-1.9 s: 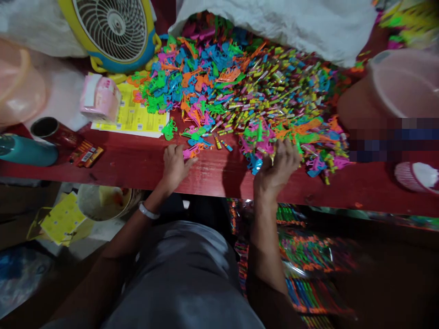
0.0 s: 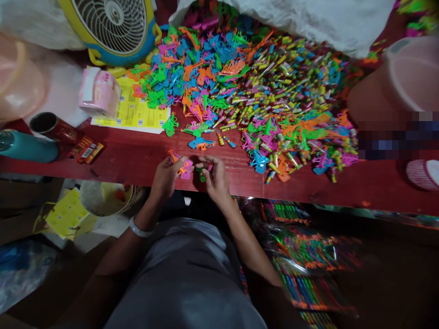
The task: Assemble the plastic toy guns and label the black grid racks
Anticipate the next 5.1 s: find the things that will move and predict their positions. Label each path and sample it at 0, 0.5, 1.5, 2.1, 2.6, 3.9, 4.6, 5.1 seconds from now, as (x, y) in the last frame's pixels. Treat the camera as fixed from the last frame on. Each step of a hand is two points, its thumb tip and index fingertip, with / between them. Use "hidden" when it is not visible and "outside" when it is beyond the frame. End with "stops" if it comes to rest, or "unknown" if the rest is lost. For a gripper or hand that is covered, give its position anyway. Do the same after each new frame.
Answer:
pink toy gun with orange trigger: (183, 166) (184, 168) (270, 139) hidden hidden hidden hidden hidden
green toy gun with blue trigger: (202, 175) (203, 172) (206, 167) (196, 165) (189, 162) (190, 167) (273, 127) (239, 138)
blue toy gun with orange trigger: (200, 143) (200, 143) (200, 143) (200, 143) (200, 143) (200, 143) (199, 144) (181, 154)
foil toy barrel with blue tip: (230, 143) (230, 143) (230, 143) (216, 165) (202, 167) (203, 168) hidden hidden
foil toy barrel with yellow tip: (220, 138) (220, 138) (220, 138) (220, 138) (220, 138) (220, 138) (220, 138) (211, 155)
left hand: (189, 157)/(186, 160) (192, 160)/(189, 164) (206, 170)/(200, 164) (200, 162)/(197, 162) (202, 163)/(197, 162) (195, 162)/(193, 164) (196, 143)/(194, 136) (184, 156)/(181, 151)
right hand: (202, 169)/(200, 158) (194, 170)/(190, 164) unknown

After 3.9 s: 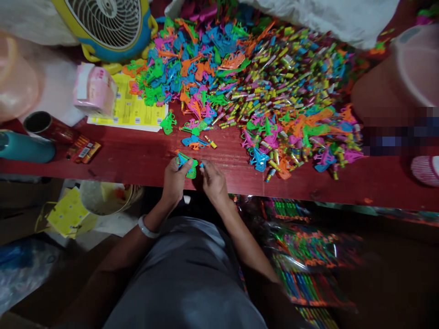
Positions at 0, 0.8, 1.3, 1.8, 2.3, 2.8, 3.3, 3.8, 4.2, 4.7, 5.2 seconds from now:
green toy gun with blue trigger: (188, 165) (273, 124) (238, 135) stops
blue toy gun with orange trigger: (194, 142) (197, 142) (178, 153) (195, 162) (188, 164) (188, 164) (235, 142) hidden hidden hidden hidden
all-green toy gun: (167, 122) (167, 122) (167, 122) (167, 122) (167, 122) (167, 122) (167, 122) (171, 136) (175, 143) stops
green toy gun with pink trigger: (195, 127) (195, 127) (195, 127) (195, 127) (195, 127) (195, 127) (195, 127) (196, 125) (183, 137) stops
foil toy barrel with yellow tip: (211, 142) (211, 142) (210, 153) (206, 161) (203, 165) (202, 170) (244, 154) hidden hidden hidden hidden
left hand: (193, 160)/(191, 163) (194, 141)/(192, 134) (183, 155)/(179, 150) (195, 156)/(200, 159) (194, 160)/(193, 162) (195, 162)/(192, 165) (190, 142)/(188, 141) (176, 144)/(171, 135) (178, 150)/(174, 146) stops
right hand: (201, 168)/(195, 164) (258, 143)/(258, 127) (210, 156)/(205, 150) (196, 160)/(197, 161) unknown

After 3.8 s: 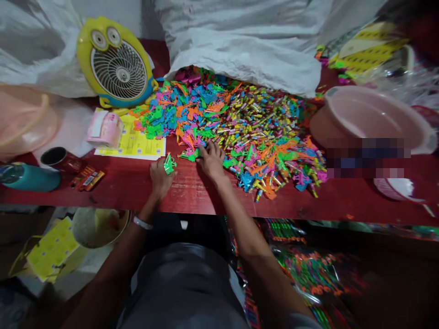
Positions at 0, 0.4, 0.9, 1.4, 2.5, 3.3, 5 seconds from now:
all-green toy gun: (169, 164) (173, 171) (172, 171) (171, 172) (171, 172) (172, 180) (183, 198)
green toy gun with pink trigger: (190, 154) (178, 167) stops
small bunch of foil toy barrels: hidden hidden hidden hidden (203, 154) (199, 183) (210, 191)
left hand: (173, 171)/(168, 163) (175, 177)/(172, 172) (174, 176)/(170, 172) (173, 177)/(170, 172) (173, 177)/(170, 171) (175, 183)/(174, 183) (187, 193)/(183, 193)
right hand: (198, 160)/(198, 147) (204, 161)/(203, 154) (197, 142)/(212, 140) (196, 150)/(198, 146) (201, 158)/(200, 156) (192, 184)/(195, 184) (203, 192)/(205, 188)

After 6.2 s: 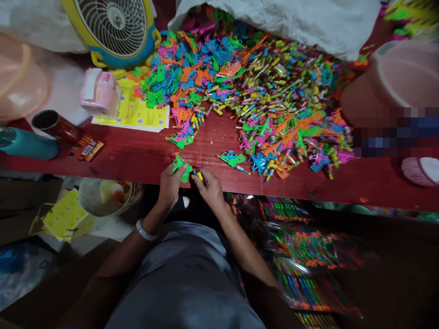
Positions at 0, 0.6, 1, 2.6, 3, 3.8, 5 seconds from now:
all-green toy gun: (182, 169) (249, 132) hidden hidden hidden hidden hidden
green toy gun with pink trigger: (181, 139) (181, 139) (190, 160) (186, 173) (249, 131) hidden hidden
blue toy gun with pink trigger: hidden (186, 132) (186, 132) (186, 132) (186, 128) (184, 156) (184, 157)
small bunch of foil toy barrels: (200, 176) (201, 167) (202, 161) (198, 172) (196, 165) (192, 154) (195, 169)
left hand: (189, 163)/(186, 166) (180, 150)/(182, 143) (190, 167)/(185, 171) (197, 170)/(194, 170) (188, 133)/(186, 131) (191, 155)/(187, 157) (190, 158)/(186, 164)
right hand: (192, 176)/(192, 176) (250, 152)/(250, 148) (196, 161)/(196, 156) (194, 176)/(189, 173) (249, 146)/(248, 134) (192, 160)/(188, 154) (192, 174)/(185, 167)

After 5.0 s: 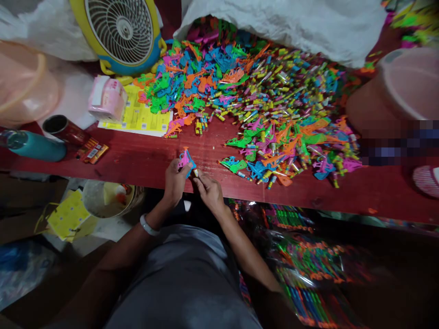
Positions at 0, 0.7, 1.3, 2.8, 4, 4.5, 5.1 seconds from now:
blue toy gun with pink trigger: (186, 162) (260, 171) hidden hidden hidden hidden hidden
pink toy gun with orange trigger: (176, 126) (185, 142) (185, 169) (189, 175) (248, 139) hidden hidden
small bunch of foil toy barrels: (196, 174) (212, 168) hidden (200, 181) hidden hidden hidden
bunch of yellow-tipped foil toy barrels: hidden hidden hidden hidden (192, 148) (196, 129) (190, 144)
left hand: (192, 163)/(187, 169) (182, 149)/(180, 147) (191, 163)/(188, 168) (197, 169)/(192, 171) (186, 159)/(188, 159) (181, 156)/(187, 158) (181, 157)/(178, 143)
right hand: (193, 179)/(187, 171) (212, 159)/(210, 154) (203, 170)/(198, 157) (200, 178)/(196, 180) (182, 148)/(186, 147) (200, 126)/(193, 125) (189, 148)/(186, 143)

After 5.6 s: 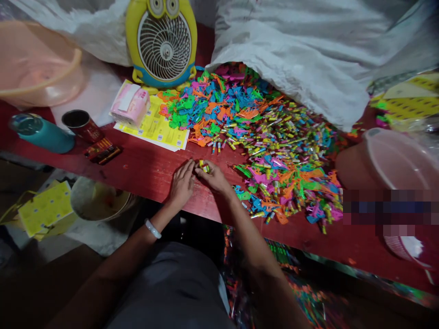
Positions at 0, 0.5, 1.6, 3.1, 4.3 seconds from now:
orange toy gun with pink trigger: (200, 139) (200, 139) (200, 137) (205, 189) (205, 194)
bunch of yellow-tipped foil toy barrels: (204, 166) (202, 161) (212, 168) (220, 201) (221, 206)
left hand: (192, 176)/(194, 162) (183, 175)/(189, 164) (198, 150)/(201, 142) (211, 190)/(206, 187) (215, 197)/(210, 196)
right hand: (196, 169)/(198, 169) (203, 162)/(197, 160) (205, 167)/(207, 172) (214, 196)/(211, 196) (214, 203)/(210, 198)

